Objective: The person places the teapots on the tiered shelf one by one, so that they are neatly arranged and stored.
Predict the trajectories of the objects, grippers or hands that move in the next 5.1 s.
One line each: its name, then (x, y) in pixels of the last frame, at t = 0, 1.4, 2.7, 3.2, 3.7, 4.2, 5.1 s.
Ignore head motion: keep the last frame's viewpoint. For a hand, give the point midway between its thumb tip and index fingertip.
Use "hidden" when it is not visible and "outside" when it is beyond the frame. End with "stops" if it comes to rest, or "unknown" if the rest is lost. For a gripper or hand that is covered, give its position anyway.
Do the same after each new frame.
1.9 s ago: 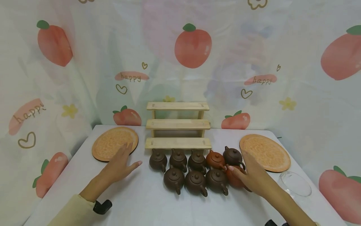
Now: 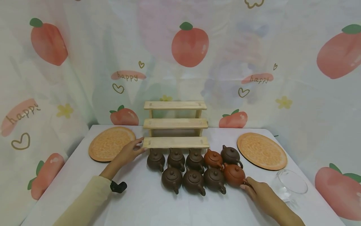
red clay teapot: (234, 175) (235, 170) (221, 132) (214, 118) (209, 106) (204, 98) (196, 100)
right hand: (249, 187) (253, 184) (236, 143) (228, 129) (223, 117) (216, 108) (208, 107)

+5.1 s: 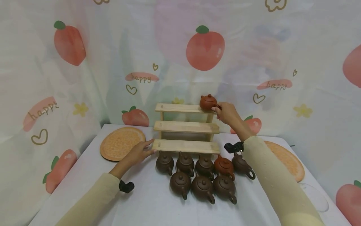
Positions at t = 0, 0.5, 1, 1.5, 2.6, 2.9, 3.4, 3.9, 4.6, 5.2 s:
right hand: (220, 111) (220, 112) (221, 113) (229, 125) (252, 163) (254, 173) (255, 175) (255, 177) (255, 176) (255, 173)

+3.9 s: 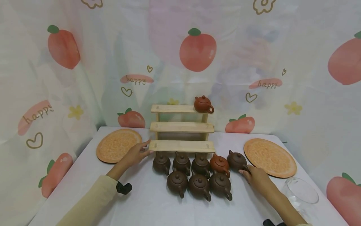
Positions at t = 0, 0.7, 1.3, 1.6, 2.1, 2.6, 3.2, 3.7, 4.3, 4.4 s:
dark brown clay teapot: (237, 161) (237, 162) (237, 158) (235, 154) (228, 148) (214, 143) (198, 129) (190, 116) (183, 103) (182, 103)
right hand: (249, 173) (249, 173) (249, 170) (246, 166) (239, 160) (228, 154) (210, 139) (203, 126) (194, 112) (193, 110)

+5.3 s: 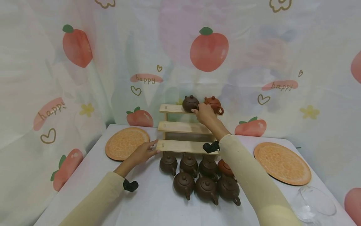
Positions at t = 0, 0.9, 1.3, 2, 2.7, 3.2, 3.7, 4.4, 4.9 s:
red clay teapot: (225, 168) (225, 168) (225, 168) (229, 168) (229, 167) (229, 167) (230, 164) (221, 154) (208, 146)
right hand: (201, 111) (228, 147) (242, 175) (241, 178) (242, 178) (243, 179) (243, 175) (235, 166) (222, 155)

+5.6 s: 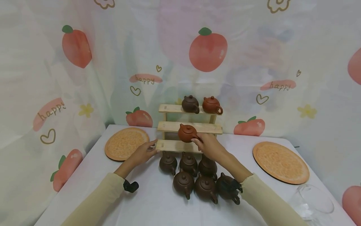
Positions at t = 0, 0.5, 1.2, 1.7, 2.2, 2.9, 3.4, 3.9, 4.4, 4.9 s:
red clay teapot: (187, 133) (175, 116) (173, 104) stops
right hand: (200, 142) (188, 126) (182, 111) (181, 108) (181, 116) (205, 146) (234, 182) (240, 199) (242, 199) (244, 201)

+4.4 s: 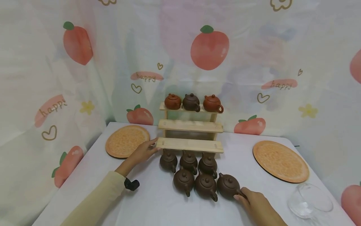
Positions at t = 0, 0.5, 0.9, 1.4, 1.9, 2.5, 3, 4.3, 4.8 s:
dark brown clay teapot: (228, 186) (229, 186) (230, 185) (232, 174) (229, 146) (217, 124) (214, 122) stops
right hand: (242, 198) (244, 199) (245, 197) (247, 187) (242, 158) (231, 133) (227, 130) (226, 151) (220, 175)

